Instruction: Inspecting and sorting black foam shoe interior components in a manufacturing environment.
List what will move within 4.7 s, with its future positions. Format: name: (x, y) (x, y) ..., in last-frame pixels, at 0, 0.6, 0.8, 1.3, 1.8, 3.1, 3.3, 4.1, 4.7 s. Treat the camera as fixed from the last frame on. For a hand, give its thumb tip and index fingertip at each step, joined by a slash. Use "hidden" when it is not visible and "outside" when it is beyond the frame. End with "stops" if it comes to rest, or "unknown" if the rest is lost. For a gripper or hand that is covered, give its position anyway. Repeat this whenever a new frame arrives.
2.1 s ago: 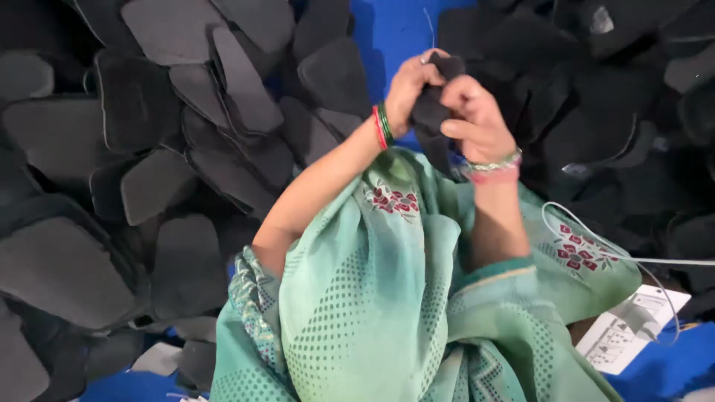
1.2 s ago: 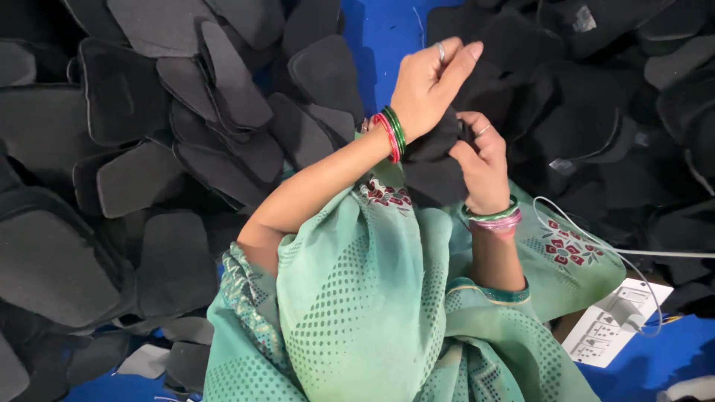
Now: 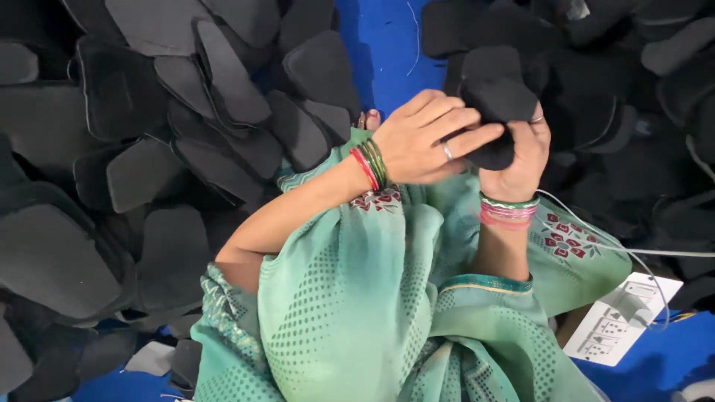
black foam shoe tongue with logo: (497, 117) (444, 128) (430, 150) (457, 187) (438, 216) (483, 136) (473, 124) (477, 137) (480, 133)
left hand: (466, 155)/(495, 129) (440, 73)/(457, 64) (469, 80)/(462, 90) (504, 130)/(477, 135) (520, 185)/(482, 179) (430, 129)/(415, 166) (423, 88)/(440, 125) (482, 83)/(456, 97) (464, 78)/(461, 69)
right hand: (511, 113)/(505, 96) (514, 114)/(452, 97) (518, 163)/(438, 124) (520, 220)/(485, 128) (492, 261)/(461, 256) (538, 130)/(488, 127) (501, 151)/(472, 152) (436, 158)/(426, 152) (468, 147)/(458, 152)

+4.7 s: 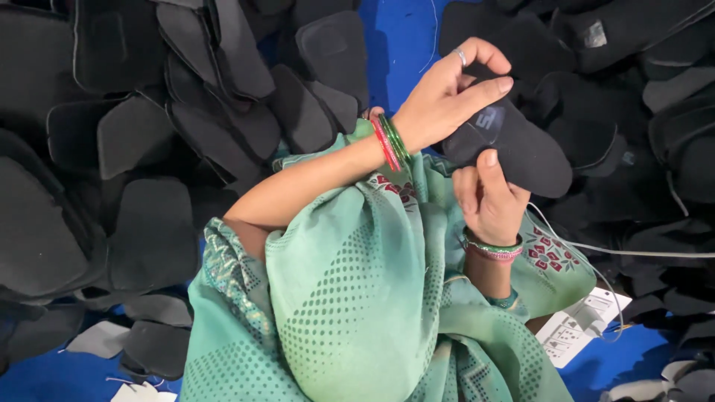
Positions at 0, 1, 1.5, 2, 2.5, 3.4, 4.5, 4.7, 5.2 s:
black foam shoe tongue with logo: (508, 145) (492, 131) hidden hidden hidden hidden hidden hidden hidden
black foam shoe tongue with grey tab: (334, 54) (334, 54) (346, 61) (433, 73) (413, 79) (415, 84) (399, 73) (409, 67) (404, 96)
left hand: (506, 88)/(502, 78) (466, 109)/(475, 80) (342, 65)/(340, 9) (407, 97)/(432, 78) (408, 93)/(409, 84) (407, 75)/(415, 61) (410, 71)/(411, 48) (419, 59)/(431, 35) (401, 95)/(411, 86)
right hand: (493, 157)/(482, 161) (576, 139)/(612, 111) (650, 88)/(692, 80) (432, 88)/(462, 87) (413, 122)/(425, 98) (421, 90)/(439, 69) (430, 83)/(433, 71) (428, 88)/(447, 62) (422, 74)/(441, 51)

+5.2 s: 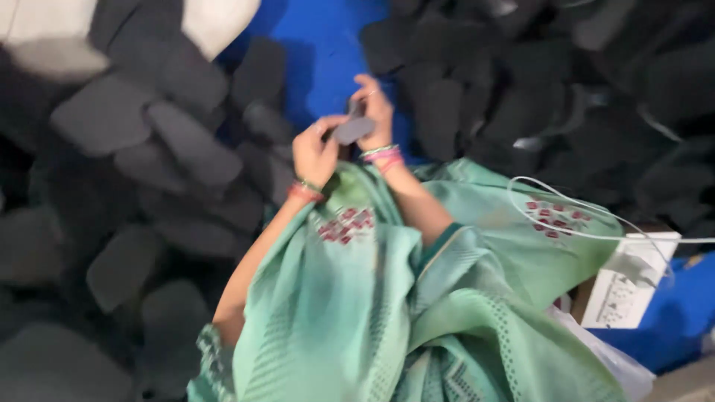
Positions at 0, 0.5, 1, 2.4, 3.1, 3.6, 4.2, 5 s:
black foam shoe tongue with grey tab: (353, 125) (352, 125) (407, 194) (409, 149) (393, 148) (418, 173) (423, 188) (434, 141)
left hand: (339, 133)/(344, 122) (353, 98)/(349, 96) (384, 104)/(417, 114) (346, 87)/(367, 111) (395, 147)/(395, 109) (424, 152)/(426, 134) (418, 150)/(441, 133) (384, 129)/(402, 112)
right hand: (352, 104)/(356, 79) (368, 124)/(359, 103) (504, 129)/(399, 106) (480, 114)/(417, 100) (405, 177)/(382, 213) (397, 246)/(395, 245) (424, 244)/(385, 192) (444, 146)/(424, 127)

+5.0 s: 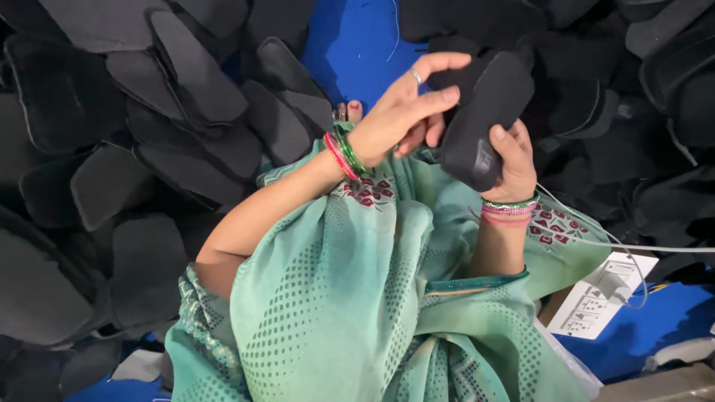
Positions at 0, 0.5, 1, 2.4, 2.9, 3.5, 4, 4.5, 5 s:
black foam shoe tongue with grey tab: (485, 121) (465, 143) (454, 135) (383, 25) hidden hidden hidden hidden hidden
black foam shoe tongue with logo: (279, 20) (279, 20) (279, 20) hidden (287, 21) (375, 27) (369, 66) (369, 66) (376, 70)
left hand: (453, 92)/(468, 81) (411, 184)/(413, 184) (422, 100)/(416, 147) (342, 39)/(359, 29) (285, 17)/outside (363, 71)/(371, 66) (365, 100)/(366, 62) (356, 95)/(360, 70) (365, 66)/(369, 49)
right hand: (496, 128)/(477, 105) (479, 130)/(462, 107) (481, 147)/(454, 136) (501, 65)/(487, 46) (611, 36)/outside (416, 81)/(414, 75) (384, 88)/(380, 74) (373, 92)/(382, 60) (377, 82)/(392, 54)

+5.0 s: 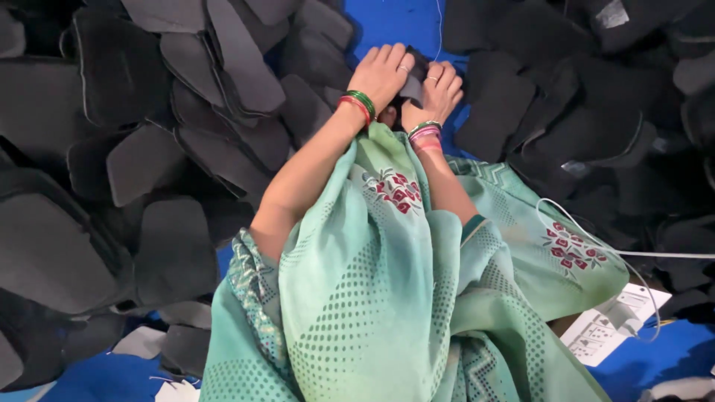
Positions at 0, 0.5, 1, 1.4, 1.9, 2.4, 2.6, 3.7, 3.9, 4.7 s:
black foam shoe tongue with logo: (412, 78) (421, 77) (421, 78) (416, 72) (408, 76) (450, 93) (484, 107) (496, 173) (515, 173) (554, 153)
left hand: (399, 72)/(405, 56) (402, 66)/(405, 47) (397, 87)/(413, 46) (390, 88)/(404, 32) (405, 84)/(401, 64) (470, 53)/(458, 54) (502, 69)/(490, 66) (553, 54)/(504, 74) (546, 79)/(507, 97) (491, 56)/(514, 63)
right hand: (409, 90)/(429, 64) (416, 87)/(432, 60) (416, 87)/(417, 67) (419, 90)/(423, 68) (410, 91)/(425, 64) (462, 102)/(499, 75) (479, 145)/(512, 138) (477, 188)/(476, 176) (520, 207)/(517, 144) (600, 145)/(550, 121)

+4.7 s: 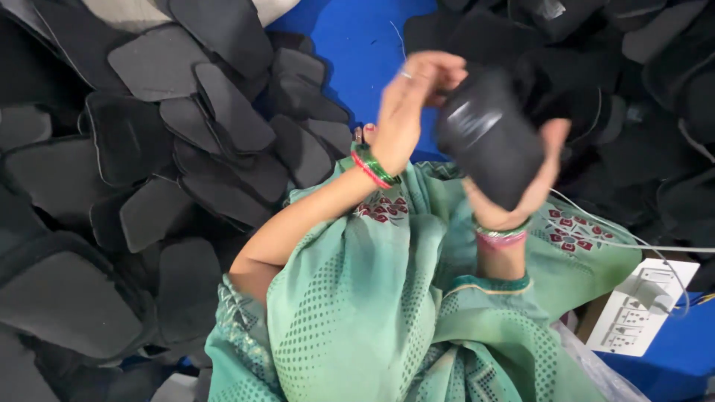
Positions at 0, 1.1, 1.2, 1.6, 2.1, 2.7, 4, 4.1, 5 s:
black foam shoe tongue with logo: (489, 138) (469, 177) (459, 192) (461, 210) (494, 180) (485, 155) hidden hidden hidden
dark grey foam shoe piece: (298, 65) (298, 65) (298, 65) (298, 65) (298, 65) (298, 65) (398, 84) (414, 78) (474, 60)
dark grey foam shoe piece: (304, 100) (304, 100) (304, 100) (304, 100) (304, 100) (304, 100) (304, 100) (387, 163) (390, 75)
left hand: (427, 64)/(454, 66) (504, 124)/(480, 128) (507, 153)/(485, 157) (517, 149)/(486, 155) (481, 104)/(468, 122) (450, 194)/(421, 195) (383, 95)/(392, 78) (398, 132)/(398, 86) (370, 115)/(387, 92)
right hand: (561, 126)/(505, 111) (459, 243)/(451, 222) (458, 252)/(438, 223) (458, 271)/(425, 222) (514, 204)/(487, 179) (505, 142)/(496, 134) (411, 93)/(425, 63) (424, 84)/(440, 57) (420, 95)/(407, 72)

